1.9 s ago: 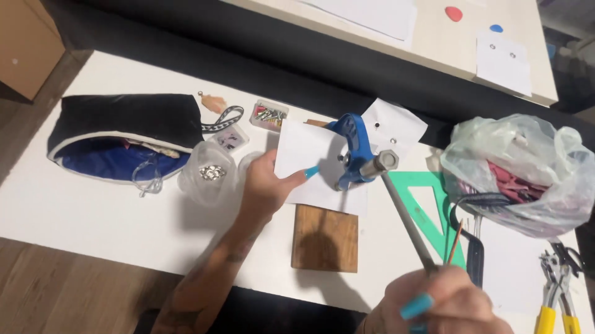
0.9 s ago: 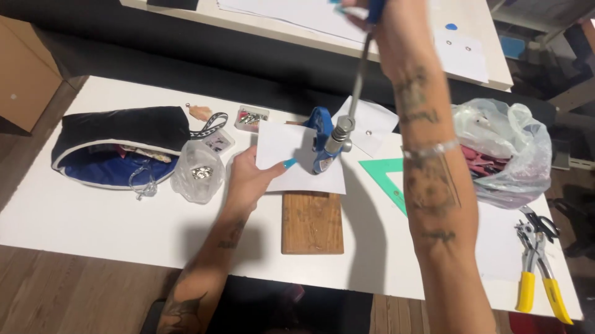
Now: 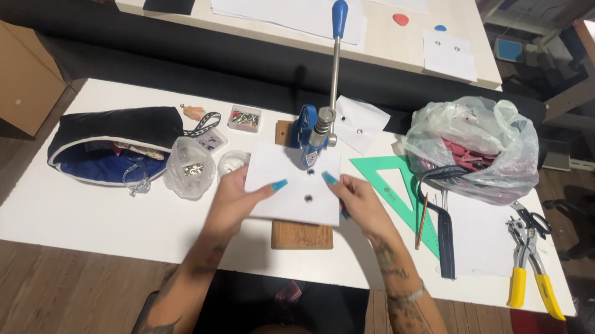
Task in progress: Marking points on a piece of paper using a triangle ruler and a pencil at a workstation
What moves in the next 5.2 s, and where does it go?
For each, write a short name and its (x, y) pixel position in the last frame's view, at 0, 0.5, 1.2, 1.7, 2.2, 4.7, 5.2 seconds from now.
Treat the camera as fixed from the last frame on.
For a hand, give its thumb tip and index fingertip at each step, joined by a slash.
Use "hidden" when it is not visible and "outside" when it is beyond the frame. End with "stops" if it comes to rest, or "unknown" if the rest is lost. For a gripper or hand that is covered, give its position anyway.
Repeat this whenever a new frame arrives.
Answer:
white paper with two metal eyelets: (293, 185) (300, 246) (331, 250) (335, 247) (333, 238) hidden hidden
left hand: (284, 187)/(274, 174) (265, 228)/(274, 246) (280, 243)/(302, 253) (290, 245)/(295, 253) (282, 231)/(282, 239) unknown
right hand: (331, 182)/(338, 198) (364, 246)/(358, 253) (411, 260)/(400, 272) (399, 256)/(398, 270) (401, 253)/(393, 265) unknown

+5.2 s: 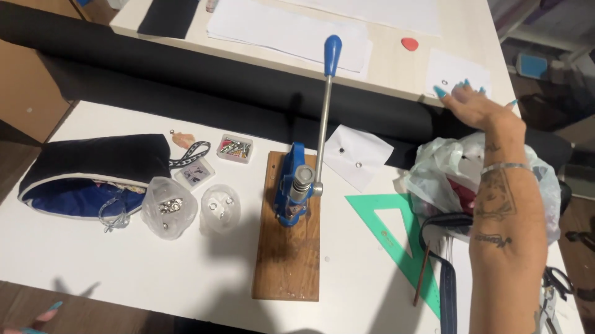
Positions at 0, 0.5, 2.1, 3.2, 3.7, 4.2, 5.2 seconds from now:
right hand: (441, 88)/(455, 87) (521, 94)/(549, 69) outside/(540, 284) (462, 326)/(443, 289) (553, 184)/(588, 118) outside outside

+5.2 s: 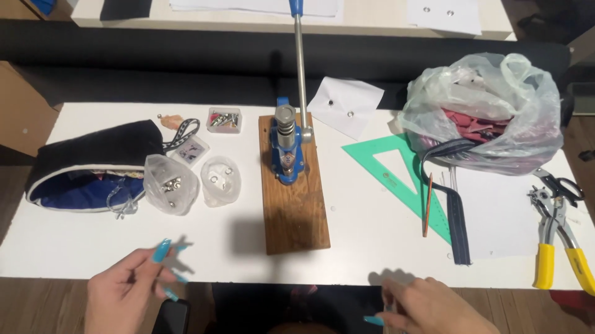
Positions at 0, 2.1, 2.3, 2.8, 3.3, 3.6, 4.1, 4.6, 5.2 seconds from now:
blank white paper sheet: (496, 212) (496, 212) (496, 212) (496, 212) (503, 212) (498, 208) (478, 247) (372, 233) (370, 231)
orange pencil: (428, 205) (428, 205) (428, 205) (428, 205) (428, 205) (428, 205) (428, 205) (428, 205) (411, 203)
left hand: (160, 260)/(172, 252) (206, 234)/(212, 235) unknown
right hand: (380, 316)/(380, 295) (574, 262)/(586, 270) (560, 251)/(587, 241) (494, 228)/(497, 201) (481, 252)/(504, 212) (515, 240)/(517, 221) (556, 256)/(510, 254) (420, 248)/(422, 236) (442, 235)/(454, 223)

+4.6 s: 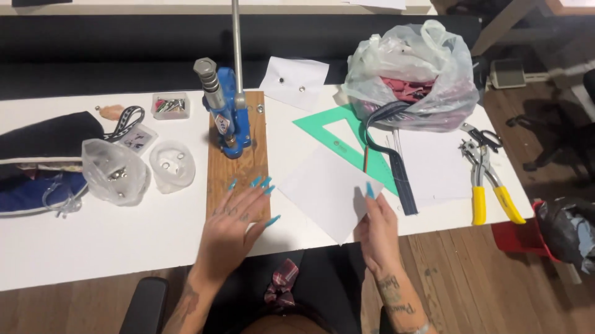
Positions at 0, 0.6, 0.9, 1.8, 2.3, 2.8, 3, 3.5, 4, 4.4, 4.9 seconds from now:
blank white paper sheet: (327, 193) (325, 192) (328, 188) (321, 189) (209, 207) (344, 181) (341, 177) (335, 157) (313, 161) stops
green triangle ruler: (341, 136) (341, 136) (341, 136) (349, 136) (330, 171) (323, 231) (322, 231) (323, 225) stops
orange pencil: (365, 158) (361, 163) (356, 157) (399, 208) (382, 223) (366, 240) (368, 248) hidden hidden hidden hidden
left hand: (275, 222)/(274, 195) (332, 255)/(335, 220) (329, 250)/(338, 218) (322, 247)/(336, 218) (141, 237)/(132, 243) (320, 175)/(347, 176) (330, 181)/(349, 181) (302, 214)/(301, 204) (329, 275)/(333, 238) (327, 274)/(326, 231) (270, 209)/(271, 181)
right hand: (369, 197)/(372, 189) (387, 183)/(396, 171) (370, 169)/(384, 165) (401, 197)/(398, 189) (355, 209)/(338, 191) (372, 245)/(348, 235) (376, 244)/(349, 233) (380, 199)/(361, 180) (328, 193)/(309, 177) (341, 202)/(323, 189) (344, 204)/(325, 191)

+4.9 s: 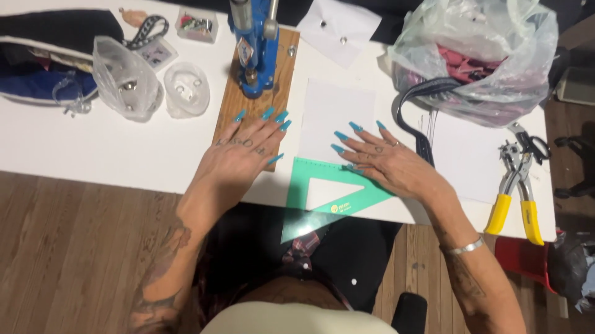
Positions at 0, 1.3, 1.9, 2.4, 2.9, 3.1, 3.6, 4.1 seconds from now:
orange pencil: hidden (399, 214) (398, 211) (399, 209) (437, 175) (409, 144) (437, 178) (461, 208)
left hand: (275, 157)/(284, 128) (325, 222)/(327, 189) (320, 225)/(324, 191) (319, 221)/(335, 198) (317, 226)/(332, 200) (319, 230)/(333, 201) (326, 237)/(336, 196) (334, 133)/(352, 126)
right hand: (354, 173)/(338, 154) (391, 202)/(388, 186) (385, 198)/(383, 181) (385, 197)/(384, 178) (428, 155)/(414, 154) (401, 139)/(387, 132) (370, 178)/(363, 159) (468, 195)/(455, 162)

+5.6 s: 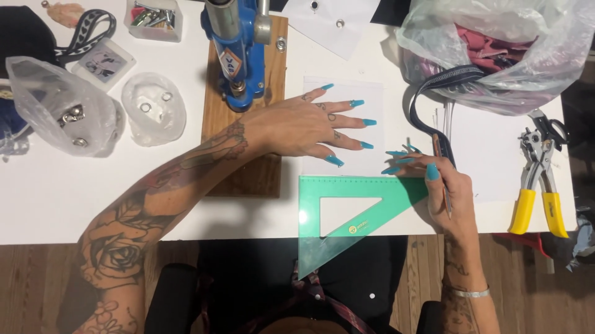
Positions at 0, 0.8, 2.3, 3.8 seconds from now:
orange pencil: (443, 176) (410, 237) (461, 185) (332, 246)
right hand: (429, 171)/(409, 167) (373, 238)/(377, 203) (450, 172)/(437, 166) (309, 267)/(312, 226)

